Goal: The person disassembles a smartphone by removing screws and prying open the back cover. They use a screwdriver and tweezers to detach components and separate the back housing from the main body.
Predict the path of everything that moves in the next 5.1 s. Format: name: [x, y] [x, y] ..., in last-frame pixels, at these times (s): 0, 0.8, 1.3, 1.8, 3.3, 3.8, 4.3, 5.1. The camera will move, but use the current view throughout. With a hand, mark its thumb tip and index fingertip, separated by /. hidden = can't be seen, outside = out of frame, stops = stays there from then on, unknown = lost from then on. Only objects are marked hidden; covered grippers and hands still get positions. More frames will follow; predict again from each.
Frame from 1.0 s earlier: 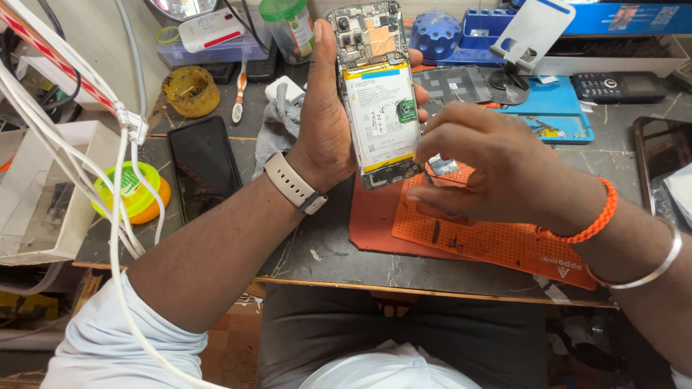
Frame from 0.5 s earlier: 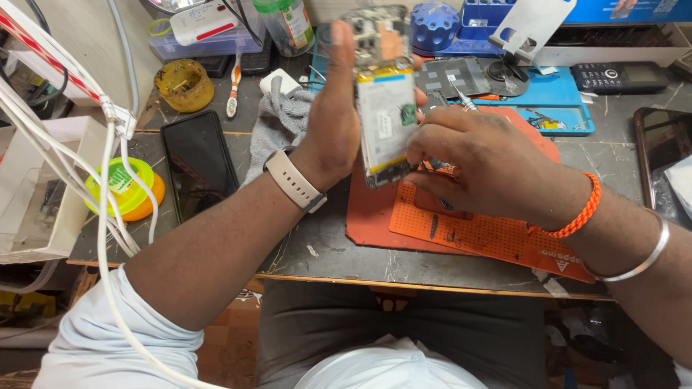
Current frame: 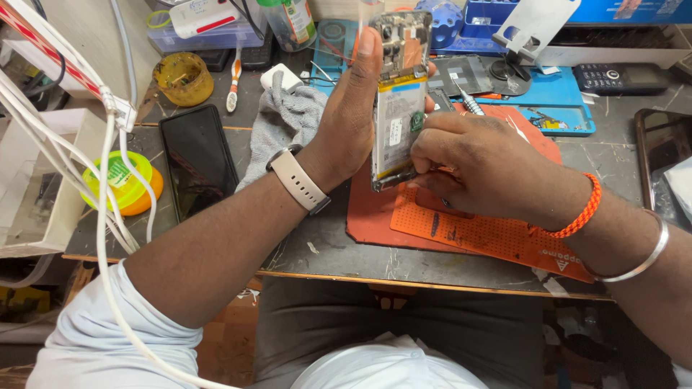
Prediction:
opened smartphone with exposed battery: [398, 103] [373, 85] [410, 139] [416, 151] [426, 154] stops
orange and white toothbrush: [235, 79] [235, 79] [235, 79] [235, 79] [530, 51] [548, 42] [493, 60] [425, 108]
clear spray bottle: [369, 15] [369, 15] [369, 15] [369, 15] [393, 6] [415, 32] [400, 54] [373, 95]
small black SIM tray: [402, 178] [418, 187] hidden hidden hidden hidden hidden hidden
left hand: [357, 43]/[424, 56] [309, 18]/[394, 38] [418, 110]/[419, 105] [398, 109]/[376, 85] [422, 20]/[381, 23] [410, 63]/[401, 31] [424, 71]/[404, 53] [392, 47]/[389, 113]
right hand: [417, 193]/[433, 171] [432, 184]/[434, 172] [459, 115]/[463, 103] [522, 89]/[535, 86] [533, 64]/[537, 80] [547, 62]/[553, 65] [488, 84]/[503, 82] [432, 129]/[410, 112]

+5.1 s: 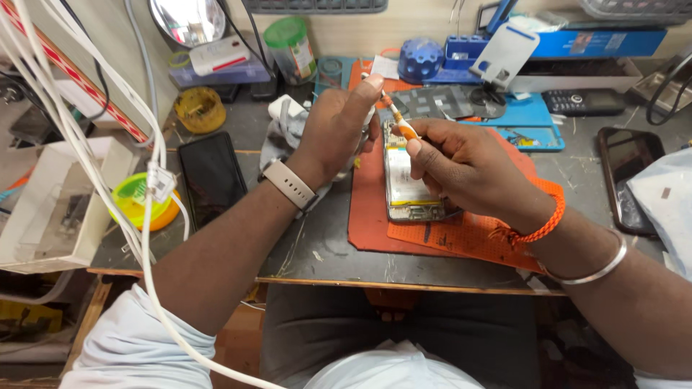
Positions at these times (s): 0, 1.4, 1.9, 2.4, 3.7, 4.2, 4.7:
orange and white toothbrush: [408, 132] [415, 138] [414, 136] [414, 137] [457, 116] [467, 206] [467, 204]
clear spray bottle: [362, 121] [359, 128] [357, 127] [355, 130] hidden [234, 105] [234, 105]
left hand: [376, 82]/[377, 136] [372, 86]/[371, 139] [372, 86]/[369, 140] [370, 86]/[366, 139] [300, 65]/[250, 20] [399, 200]/[412, 169] [398, 206]/[411, 170]
right hand: [413, 148]/[394, 135] [428, 146]/[399, 133] [430, 146]/[400, 133] [428, 147]/[399, 135] [468, 134]/[453, 122] [500, 210]/[488, 197] [487, 206]/[470, 193]

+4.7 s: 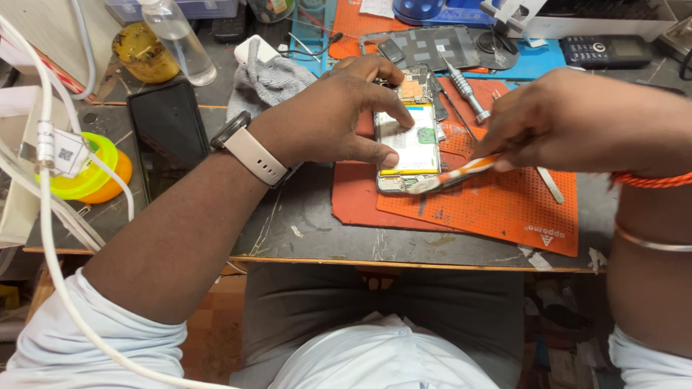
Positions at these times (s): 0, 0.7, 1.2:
right hand: [493, 172]/[473, 155] [503, 170]/[485, 165] [498, 166]/[477, 150]

